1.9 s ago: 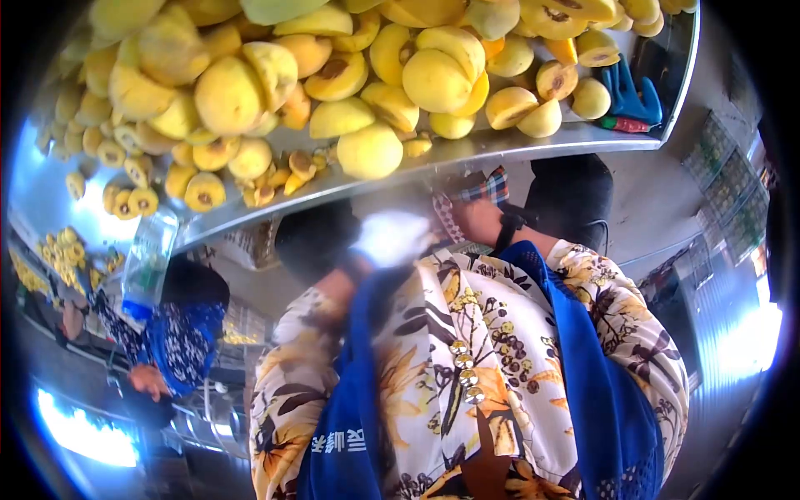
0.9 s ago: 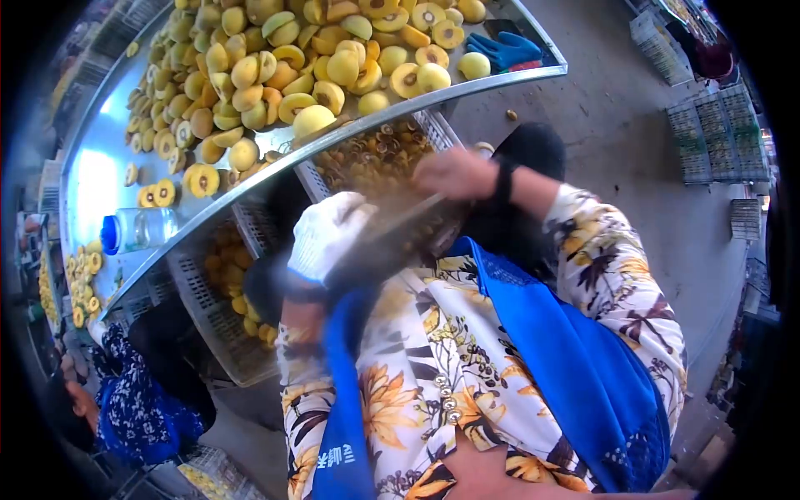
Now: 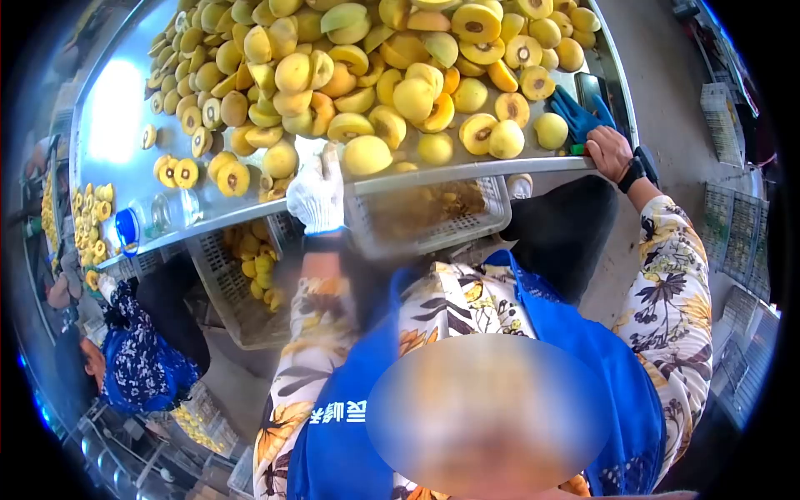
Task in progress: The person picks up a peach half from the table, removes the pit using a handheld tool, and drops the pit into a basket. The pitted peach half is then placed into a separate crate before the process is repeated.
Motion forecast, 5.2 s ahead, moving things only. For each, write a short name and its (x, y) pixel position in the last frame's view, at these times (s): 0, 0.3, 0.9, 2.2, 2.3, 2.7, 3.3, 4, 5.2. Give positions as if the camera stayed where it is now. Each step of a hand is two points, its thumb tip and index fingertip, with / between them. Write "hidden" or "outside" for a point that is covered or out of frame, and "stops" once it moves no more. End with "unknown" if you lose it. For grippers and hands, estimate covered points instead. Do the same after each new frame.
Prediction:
wooden-handled pitting tool: hidden hidden hidden hidden hidden (347, 121) (407, 207) (411, 229) (417, 224)
yellow peach half: (368, 155) (368, 155) (368, 155) (310, 221) (310, 223) (325, 222) (352, 218) (378, 214) (395, 206)
left hand: (332, 148)/(326, 160) (326, 137)/(315, 155) (345, 126)/(317, 136) (257, 243)/(305, 199) (259, 248)/(304, 203) (281, 236)/(315, 204) (376, 218)/(386, 206) (340, 213)/(367, 197) (357, 211)/(381, 195)
right hand: (589, 145)/(593, 144) (584, 131)/(582, 124) (586, 117)/(592, 117) (356, 153)/(357, 145) (362, 155)/(369, 147) (357, 134)/(361, 113) (410, 221)/(406, 206) (409, 244)/(411, 212) (419, 242)/(429, 229)

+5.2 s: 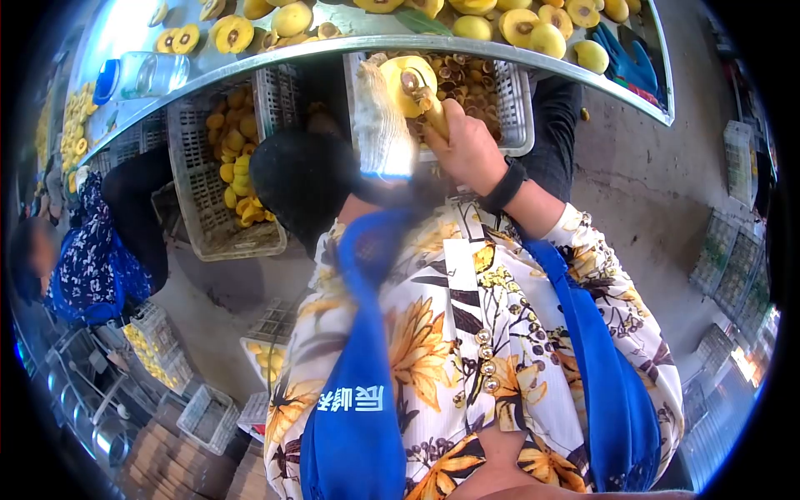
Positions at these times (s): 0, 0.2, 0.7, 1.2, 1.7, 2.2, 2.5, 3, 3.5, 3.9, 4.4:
wooden-handled pitting tool: (430, 107) (429, 107) (429, 112) (424, 96) (422, 106) (472, 82) (460, 48) (443, 24) (450, 60) (442, 84) (434, 92)
yellow peach half: (408, 85) (407, 83) (410, 89) (413, 75) (418, 78) (442, 26) outside outside (442, 10) (440, 34) (433, 47)
left hand: (362, 74)/(394, 71) (365, 72)/(395, 69) (367, 67)/(390, 63) (365, 55)/(396, 50) (389, 37)/(413, 44) outside/(417, 1) outside outside outside outside/(427, 9) (412, 14)/(418, 16)
right hand: (427, 128)/(442, 119) (428, 129)/(441, 118) (434, 137)/(444, 125) (424, 125)/(437, 120) (439, 139)/(436, 127) (449, 133)/(445, 122) (448, 103)/(433, 72) (445, 70)/(436, 37) (445, 109)/(437, 102) (429, 127)/(429, 119) (425, 140)/(412, 129)

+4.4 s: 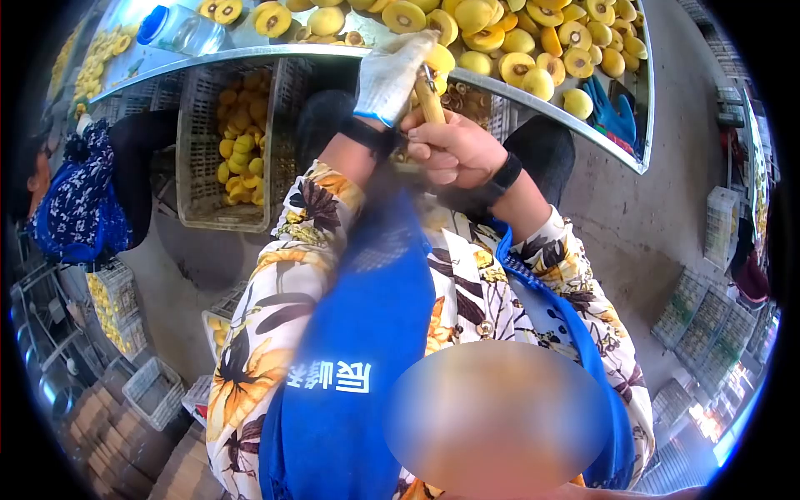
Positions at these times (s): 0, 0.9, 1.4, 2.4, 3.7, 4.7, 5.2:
wooden-handled pitting tool: (429, 100) (420, 102) (436, 119) (431, 82) (417, 91) hidden hidden
yellow peach half: (404, 18) (404, 18) (404, 18) (404, 58) (423, 60) hidden hidden
left hand: (427, 40)/(431, 42) (397, 38)/(415, 46) (285, 39)/(261, 32) (371, 31)/(398, 32) (414, 18)/(425, 37) unknown
right hand: (415, 134)/(407, 125) (409, 142)/(404, 134) (427, 135)/(439, 131) (415, 95)/(437, 77) (408, 131)/(401, 118) unknown

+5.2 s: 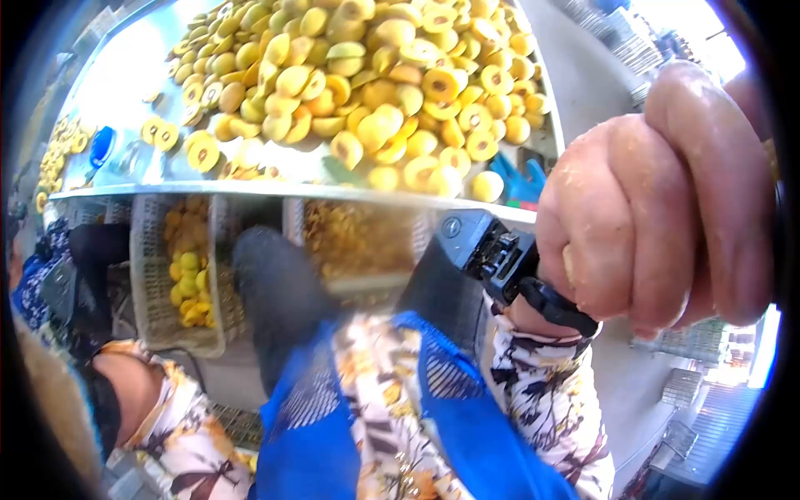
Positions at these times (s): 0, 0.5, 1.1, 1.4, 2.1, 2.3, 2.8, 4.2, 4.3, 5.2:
wooden-handled pitting tool: hidden hidden (464, 105) (409, 190) (365, 175) (364, 181) hidden (333, 205) stops
yellow peach half: (201, 151) (201, 151) (192, 153) (226, 165) (331, 206) (331, 199) (306, 171) (326, 167) stops
left hand: (90, 286)/(95, 202) (86, 283)/(87, 196) (185, 142)/(167, 122) (226, 154)/(216, 144) (342, 217)/(343, 163) (343, 203)/(326, 145) (284, 140)/(320, 142) (313, 156)/(308, 144) (313, 146)/(314, 145) (320, 135)/(330, 147)
right hand: (740, 230)/(729, 215) (691, 157)/(640, 76) (416, 124)/(414, 105) (383, 206)/(384, 192) (354, 180)/(335, 192) (353, 188)/(343, 195) (353, 190)/(365, 173) (330, 228)/(338, 206) (327, 230)/(336, 212) (316, 240)/(323, 235)

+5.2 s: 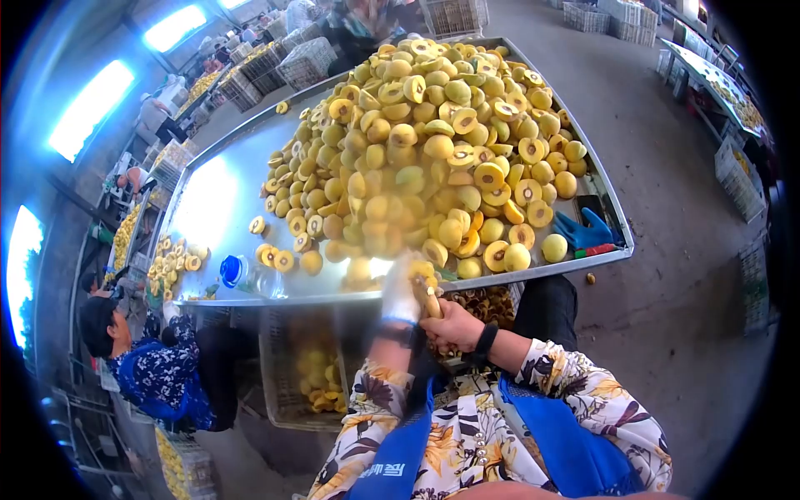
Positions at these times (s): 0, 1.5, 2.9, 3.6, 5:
wooden-handled pitting tool: (429, 300) (424, 315) (413, 303) (444, 309) (424, 278)
yellow peach half: (421, 274) (374, 302) hidden hidden hidden
yellow peach half: (359, 270) (359, 270) (359, 270) hidden (404, 273)
left hand: (407, 252)/(417, 258) (349, 286)/(370, 281) (407, 310)/(397, 299) (374, 269)/(361, 254) (399, 267)/(391, 256)
right hand: (421, 325)/(426, 321) (421, 332)/(422, 322) (417, 308)/(418, 299) (442, 318)/(450, 308) (424, 296)/(436, 287)

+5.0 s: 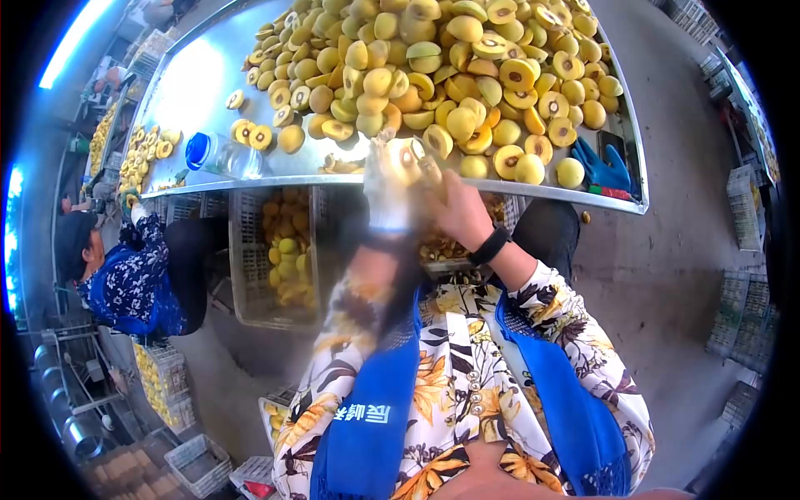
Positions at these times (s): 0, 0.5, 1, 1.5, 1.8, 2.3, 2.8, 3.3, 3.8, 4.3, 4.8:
wooden-handled pitting tool: (429, 170) (420, 186) (411, 192) (412, 206) (409, 213) (441, 218) (478, 144) (448, 162) (430, 200) (429, 210) (420, 224)
yellow peach half: (405, 160) (411, 166) (403, 167) (415, 176) (406, 181) hidden hidden hidden hidden hidden hidden
yellow peach half: (438, 141) (438, 141) (438, 141) (438, 141) (438, 141) (438, 141) (445, 141) (413, 193) (415, 187) (416, 188) (418, 195)
left hand: (400, 152)/(389, 138) (400, 159)/(400, 146) (379, 145)/(394, 144) (398, 146)/(414, 153) (376, 160)/(399, 166) (416, 154)/(398, 126) (443, 162)/(446, 124) (414, 185)/(401, 172) (392, 176)/(404, 167) (398, 171)/(403, 159) (400, 168)/(413, 170)
right hand: (426, 191)/(440, 183) (424, 210)/(432, 197) (413, 218)/(411, 206) (408, 237)/(404, 230) (416, 249)/(407, 242) (439, 233)/(445, 223) (464, 156)/(465, 164) (435, 182)/(448, 173) (438, 225)/(447, 215) (422, 235)/(430, 220) (417, 254)/(414, 246)

